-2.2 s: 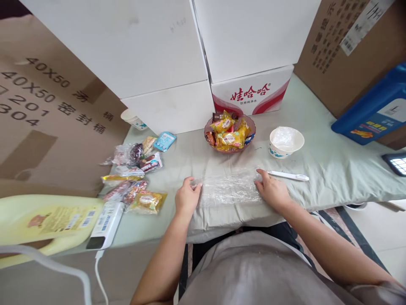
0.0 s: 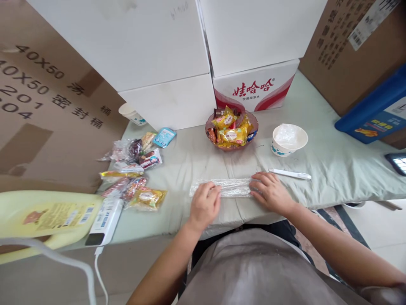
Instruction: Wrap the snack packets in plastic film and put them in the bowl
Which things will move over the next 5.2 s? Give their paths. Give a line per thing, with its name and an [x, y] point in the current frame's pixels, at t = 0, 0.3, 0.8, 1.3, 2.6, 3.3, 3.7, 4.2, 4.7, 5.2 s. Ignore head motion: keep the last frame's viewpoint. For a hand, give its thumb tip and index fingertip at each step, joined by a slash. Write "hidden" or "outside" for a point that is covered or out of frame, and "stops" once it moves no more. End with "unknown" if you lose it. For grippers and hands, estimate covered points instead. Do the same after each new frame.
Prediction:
clear plastic film sheet: [230, 187] [231, 191] [249, 209] [253, 196] [248, 187] [247, 187] [244, 182] [243, 181] hidden hidden
paper cup holding plastic film: [289, 140] [289, 140] [289, 140] [289, 140] [289, 140] [289, 140] [289, 140] [289, 140] [287, 137] [312, 107]
left hand: [215, 193]/[218, 187] [207, 188]/[203, 184] [245, 200]/[241, 181] [251, 208]/[252, 187] [244, 191]/[247, 189] [239, 189]/[246, 177] [241, 188]/[246, 184] [241, 188]/[241, 175] [240, 189]/[242, 182] [238, 187]/[242, 183]
right hand: [253, 191]/[251, 185] [261, 212]/[256, 197] [271, 240]/[266, 245] [253, 181]/[248, 183] [250, 171]/[250, 165] [250, 182]/[248, 182] [245, 176]/[247, 175] [247, 190]/[242, 187] [271, 147]/[276, 141] [307, 115]/[309, 108]

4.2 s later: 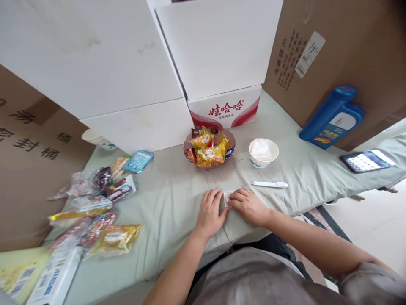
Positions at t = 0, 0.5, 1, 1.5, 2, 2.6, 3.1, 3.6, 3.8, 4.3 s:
paper cup holding plastic film: [263, 153] [262, 151] [278, 123] [268, 89] [268, 89] [268, 89] hidden hidden hidden hidden
pink glass bowl of snacks: [209, 147] [209, 147] [209, 147] [212, 148] [256, 141] [275, 110] [266, 111] stops
brown cocoa snack packet: [101, 180] [101, 180] [101, 180] [101, 180] [101, 180] [101, 180] [101, 180] [89, 183] [92, 178] [71, 167]
left hand: [226, 206]/[225, 192] [225, 207]/[227, 199] [223, 205]/[227, 200] [224, 207]/[228, 202] [223, 206]/[226, 202] [225, 207]/[228, 203] [230, 211]/[230, 201] [122, 183]/[103, 167] [104, 186]/[83, 183] [83, 172]/[82, 175]
right hand: [232, 208]/[227, 205] [250, 161]/[254, 153] [277, 129]/[277, 122] [232, 160]/[231, 155] [271, 157]/[273, 153] [274, 122]/[283, 117] [219, 172]/[216, 161] [209, 183]/[208, 172] stops

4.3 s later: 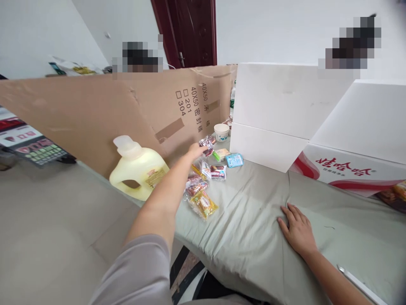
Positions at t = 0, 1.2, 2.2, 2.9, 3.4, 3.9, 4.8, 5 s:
brown cocoa snack packet: [207, 142] [231, 191] stops
green and tan cracker packet: [221, 154] [224, 158] [228, 166] stops
white paper cup with teal print: [221, 130] [221, 130] [223, 141] [276, 189] stops
white paper cup with teal print: [221, 135] [221, 135] [223, 146] [273, 195] stops
white square dish: hidden hidden hidden hidden hidden [221, 139] [222, 161] [250, 204]
bunch of wrapped snacks with blue packet: hidden hidden hidden hidden hidden [220, 132] [225, 155] [252, 203]
red and white snack packet: hidden hidden hidden hidden hidden hidden [238, 139] [267, 181]
left hand: [212, 149]/[207, 149] [236, 166]/[235, 159] [220, 146]/[219, 143] [230, 150]/[230, 149] unknown

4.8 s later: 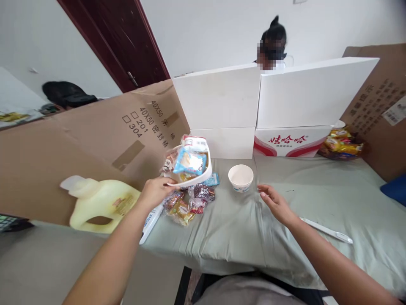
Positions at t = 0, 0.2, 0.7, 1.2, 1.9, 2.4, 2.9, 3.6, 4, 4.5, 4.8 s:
white paper cup with teal print: [240, 177] [240, 177] [240, 177] [240, 177] [240, 177] [240, 177] [240, 177] [229, 172] [223, 158] [249, 143] [304, 170]
white paper cup with teal print: [240, 184] [240, 184] [240, 184] [240, 184] [240, 184] [240, 184] [240, 184] [229, 178] [221, 166] [218, 162] [218, 162]
white square dish: [188, 168] [221, 197] [248, 224] [248, 225] [249, 221] [260, 211] [275, 173] [261, 173] stops
bunch of wrapped snacks with blue packet: [188, 162] [222, 195] [248, 224] [254, 225] [252, 220] [185, 180] [188, 183] [188, 187] [191, 187] [187, 191] [187, 191]
red and white snack packet: [195, 144] [229, 172] [253, 199] [256, 205] [255, 198] [180, 166] [181, 173] stops
left hand: [177, 186]/[175, 185] [201, 218]/[205, 216] [232, 216]/[225, 196] [258, 249]/[257, 199] [251, 236]/[257, 190] [190, 189]/[178, 160] [194, 190]/[180, 171] [194, 188]/[180, 173] [193, 185]/[182, 172] [184, 179]/[181, 171] [180, 176]/[180, 171]
right hand: [261, 192]/[257, 187] [260, 205]/[255, 189] [264, 226]/[264, 207] [266, 226]/[265, 210] [268, 219]/[265, 205] [284, 209]/[277, 201] [293, 173]/[286, 171] [236, 182]/[234, 183] [223, 169]/[225, 165] [254, 153]/[253, 152] [305, 174]/[302, 173]

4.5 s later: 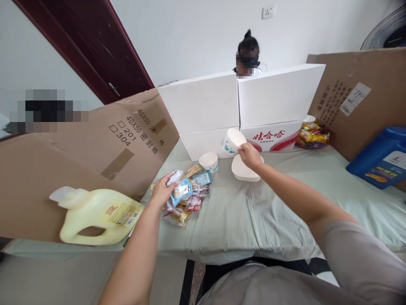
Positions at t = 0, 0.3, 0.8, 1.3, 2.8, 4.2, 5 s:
white paper cup with teal print: [234, 141] [285, 159] [277, 157] stops
red and white snack packet: [174, 178] [175, 175] [227, 182] [252, 214] [257, 211] [256, 218] [241, 161]
clear plastic film sheet: [174, 178] [175, 175] [225, 183] [251, 213] [246, 209] [244, 219] [251, 222]
white pen-shaped cutter: [301, 204] [301, 204] [301, 204] [290, 203] [309, 207] stops
left hand: [177, 181]/[173, 174] [173, 179]/[172, 174] [221, 184]/[221, 181] [239, 197]/[239, 196] [255, 233]/[259, 232] [256, 225]/[257, 212] [261, 206]/[260, 202]
right hand: [240, 149]/[239, 149] [286, 163]/[284, 162] [291, 192]/[288, 190] [287, 212]/[278, 206] [274, 210]/[267, 208] [267, 215]/[266, 217] [268, 225]/[268, 203]

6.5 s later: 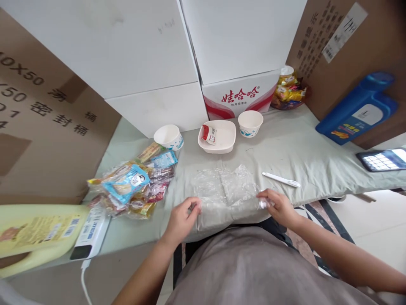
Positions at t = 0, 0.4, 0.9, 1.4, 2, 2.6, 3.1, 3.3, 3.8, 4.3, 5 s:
clear plastic film sheet: [227, 195] [224, 181] [227, 184] [233, 182] [222, 183] [220, 182] [221, 181] [221, 183] [221, 182] [220, 179] [238, 202]
left hand: [198, 205]/[200, 202] [199, 174]/[195, 168] [223, 192]/[221, 176] [223, 192]/[220, 176] [189, 175]/[187, 170] [188, 173]/[190, 174] [205, 196]/[207, 190] [198, 203]/[199, 198] [188, 187]/[191, 185] [218, 190]/[214, 175] [236, 211]/[242, 204]
right hand: [261, 198]/[255, 197] [249, 177]/[251, 170] [231, 180]/[238, 177] [253, 161]/[255, 155] [250, 171]/[250, 163] [247, 166]/[243, 163] [245, 184]/[241, 180] [252, 189]/[249, 184] [253, 180]/[249, 179] [230, 197]/[226, 177] [259, 220]/[250, 219]

